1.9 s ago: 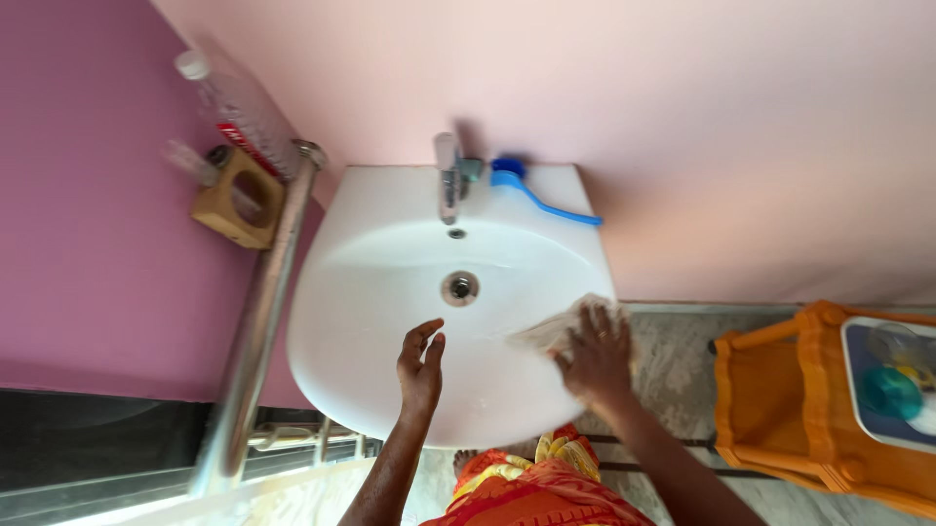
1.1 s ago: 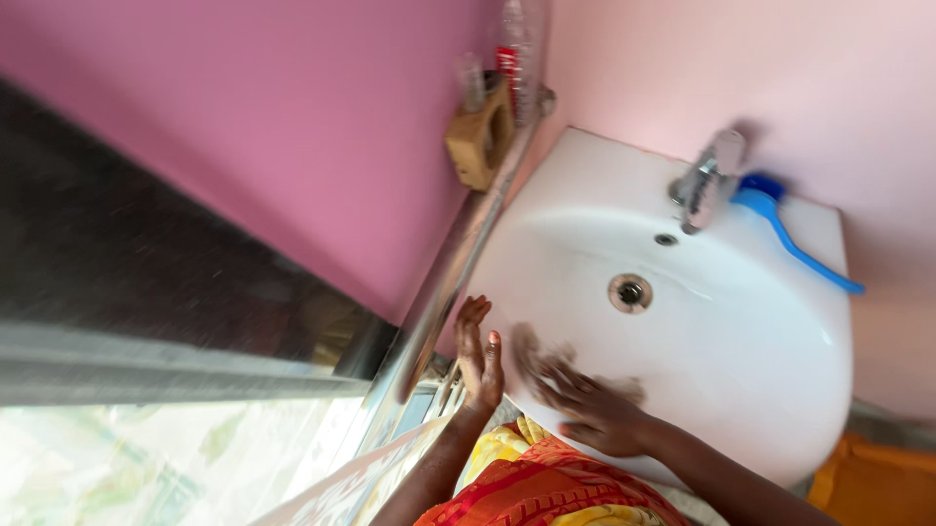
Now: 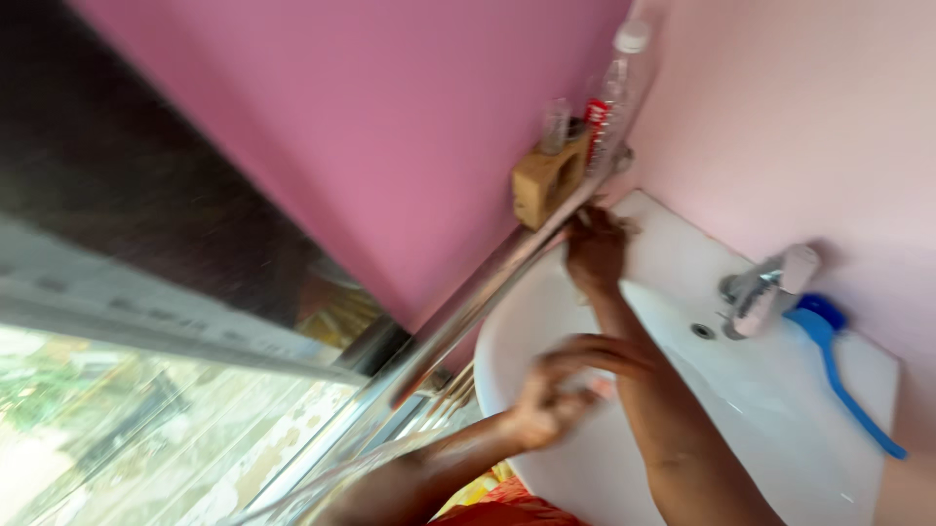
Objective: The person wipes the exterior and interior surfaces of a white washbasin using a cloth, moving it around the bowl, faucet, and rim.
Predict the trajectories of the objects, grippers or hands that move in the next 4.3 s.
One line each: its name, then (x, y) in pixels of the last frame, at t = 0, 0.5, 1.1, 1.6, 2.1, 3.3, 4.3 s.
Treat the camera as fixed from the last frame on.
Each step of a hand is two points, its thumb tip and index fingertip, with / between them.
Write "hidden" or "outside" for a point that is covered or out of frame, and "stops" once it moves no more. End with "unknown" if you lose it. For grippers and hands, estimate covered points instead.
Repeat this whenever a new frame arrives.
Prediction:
beige cleaning cloth: (607, 231) (612, 254) (539, 335) (716, 477) (819, 477) outside (845, 460)
blue scrub brush: (837, 373) (837, 373) (837, 373) (837, 373) (837, 373) outside (651, 269)
left hand: (586, 387)/(617, 367) (618, 409)/(705, 409) (674, 325)/(742, 333) (572, 406)/(573, 400) (733, 444)/(731, 433) (927, 438)/outside (611, 287)/(612, 273)
right hand: (576, 233)/(586, 215) (621, 258)/(629, 238) (522, 357)/(523, 325) (645, 469)/(657, 445) (818, 505)/(819, 473) outside (650, 253)/(648, 261)

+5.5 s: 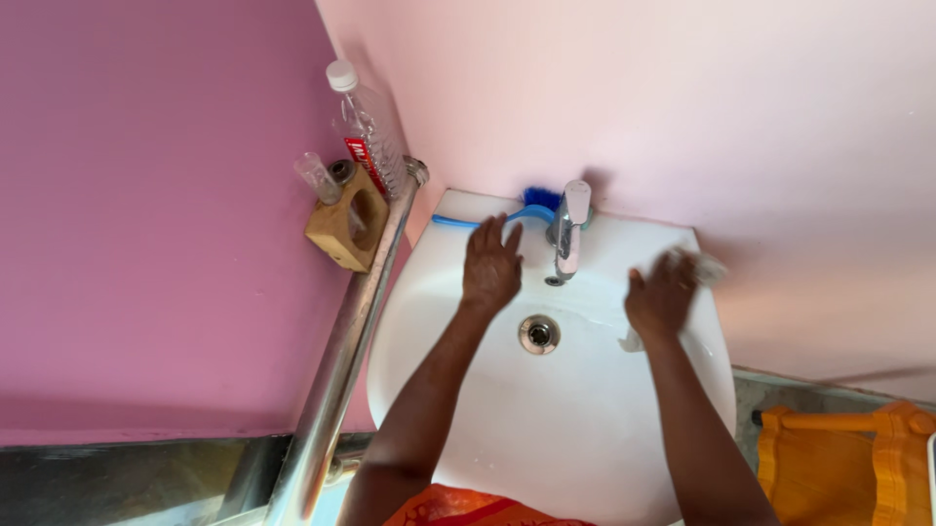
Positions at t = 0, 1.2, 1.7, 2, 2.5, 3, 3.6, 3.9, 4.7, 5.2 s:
beige cleaning cloth: (682, 281) (702, 313) (586, 495) (415, 479) (434, 497) (450, 344) (417, 283) (392, 284) (659, 280) (708, 342)
left hand: (517, 260)/(515, 225) (460, 416)/(451, 399) (426, 430)/(414, 408) (398, 467)/(386, 425) (409, 450)/(399, 407) (395, 456)/(377, 415) (396, 447)/(377, 408) (393, 446)/(376, 407) (388, 446)/(375, 409) (401, 443)/(383, 409)
right hand: (633, 274)/(670, 255) (668, 322)/(681, 271) outside/(570, 477) (438, 520)/(417, 466) outside/(443, 467) (427, 340)/(459, 318) (420, 298)/(417, 277) (416, 304)/(404, 286) (639, 274)/(651, 258) (700, 354)/(723, 329)

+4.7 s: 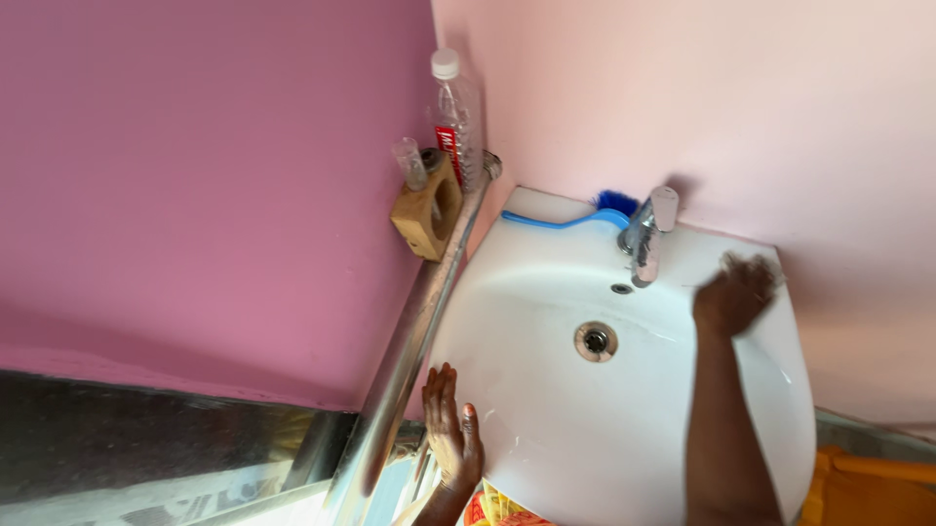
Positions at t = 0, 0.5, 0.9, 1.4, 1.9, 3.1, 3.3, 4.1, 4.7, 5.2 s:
beige cleaning cloth: (749, 275) (795, 337) (671, 439) (750, 372) (722, 339) (690, 230) (681, 265) (641, 269) (686, 250) (674, 248)
left hand: (469, 404)/(452, 368) (481, 403)/(462, 369) (534, 384)/(500, 354) (534, 394)/(516, 385) (527, 399)/(510, 384) (525, 411)/(511, 398) (521, 407)/(507, 394) (516, 409)/(505, 396) (516, 411)/(506, 397) (534, 407)/(521, 394)
right hand: (719, 270)/(733, 255) (781, 356)/(808, 333) (640, 455)/(649, 432) (704, 401)/(717, 377) (705, 384)/(709, 346) (694, 219)/(685, 206) (695, 248)/(686, 229) (657, 254)/(653, 239) (634, 284)/(657, 252) (670, 288)/(658, 267)

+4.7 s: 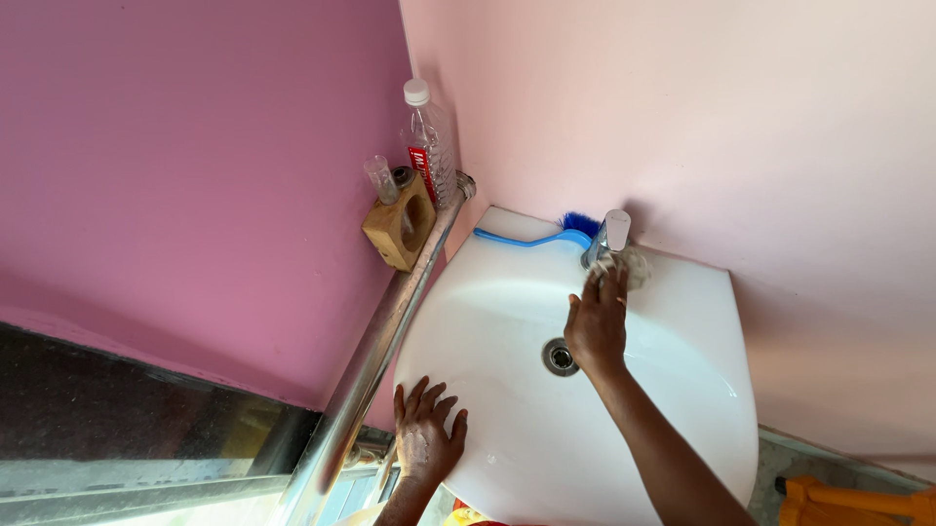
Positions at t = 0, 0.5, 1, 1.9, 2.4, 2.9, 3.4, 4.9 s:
beige cleaning cloth: (620, 270) (607, 268) (593, 288) (700, 277) (752, 355) (730, 446) (669, 372) (648, 444)
left hand: (460, 413)/(453, 401) (477, 410)/(467, 398) (518, 397)/(513, 381) (650, 309)/(637, 261) (603, 315)/(602, 280) (554, 325)/(552, 308) (530, 352)/(527, 337) (457, 409)/(415, 389)
right hand: (574, 300)/(595, 271) (603, 304)/(594, 285) (619, 256)/(600, 258) (700, 292)/(712, 268) (728, 362)/(761, 333) (710, 468)/(740, 433) (661, 396)/(665, 364) (641, 456)/(633, 438)

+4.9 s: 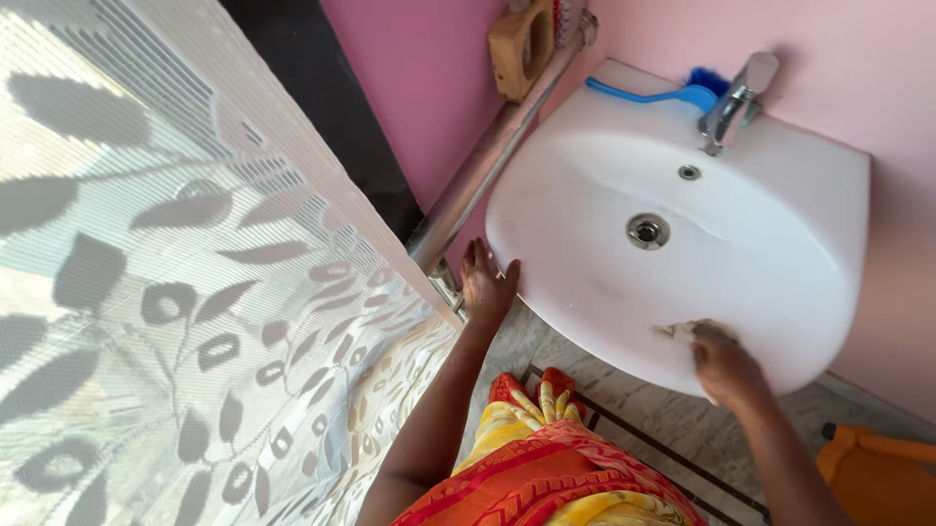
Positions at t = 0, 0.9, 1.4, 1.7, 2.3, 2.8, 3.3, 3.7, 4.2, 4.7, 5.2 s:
beige cleaning cloth: (698, 335) (517, 232) (521, 173) (595, 132) (571, 296) (587, 319) (660, 336) (760, 322) (843, 233) (819, 188) (849, 267)
left hand: (517, 265)/(479, 239) (485, 235)/(480, 218) (485, 233)/(477, 219) (489, 239)/(481, 218) (545, 238)/(531, 249) (570, 290)/(555, 270) (570, 262)/(572, 252) (551, 227)/(553, 228) (533, 247)/(499, 223) (510, 247)/(487, 231) (532, 251)/(483, 232)
right hand: (688, 343)/(682, 328) (511, 261)/(511, 226) (514, 202)/(515, 161) (580, 155)/(587, 119) (585, 305)/(571, 289) (596, 340)/(593, 336) (674, 359)/(668, 338) (775, 342)/(766, 320) (842, 249)/(841, 215) (814, 184)/(836, 155) (827, 270)/(866, 237)

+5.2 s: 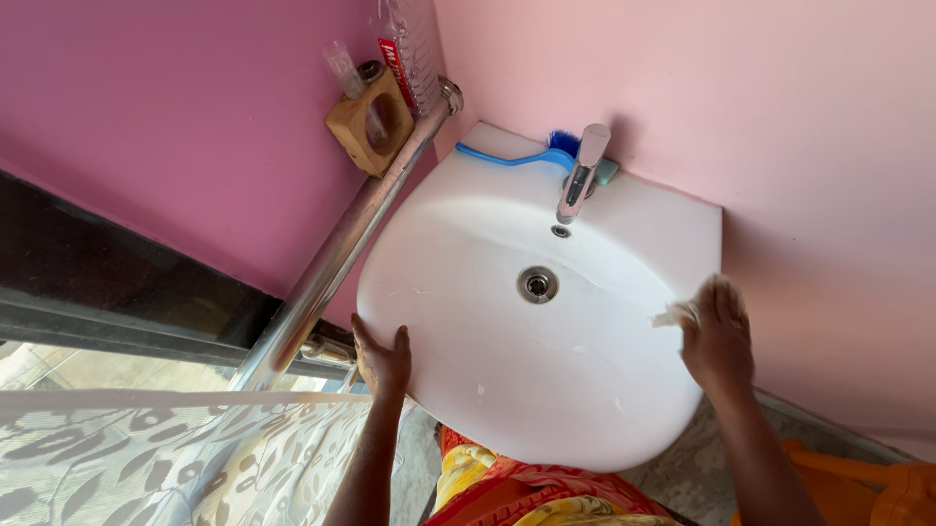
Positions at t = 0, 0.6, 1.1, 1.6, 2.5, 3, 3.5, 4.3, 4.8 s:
beige cleaning cloth: (696, 307) (681, 313) (669, 259) (589, 402) (373, 282) (385, 277) (543, 220) (628, 225) (603, 378)
left hand: (401, 328)/(350, 316) (393, 325)/(350, 314) (386, 322)/(343, 311) (407, 332)/(358, 320) (372, 363)/(364, 323) (379, 356)/(357, 321) (376, 362)/(355, 330) (396, 353)/(372, 317) (441, 353)/(423, 331)
right hand: (678, 312)/(706, 276) (671, 331)/(678, 293) (665, 271)/(670, 240) (584, 422)/(580, 399) (361, 287)/(358, 256) (388, 271)/(379, 249) (551, 222)/(556, 195) (609, 230)/(641, 210) (583, 383)/(603, 361)

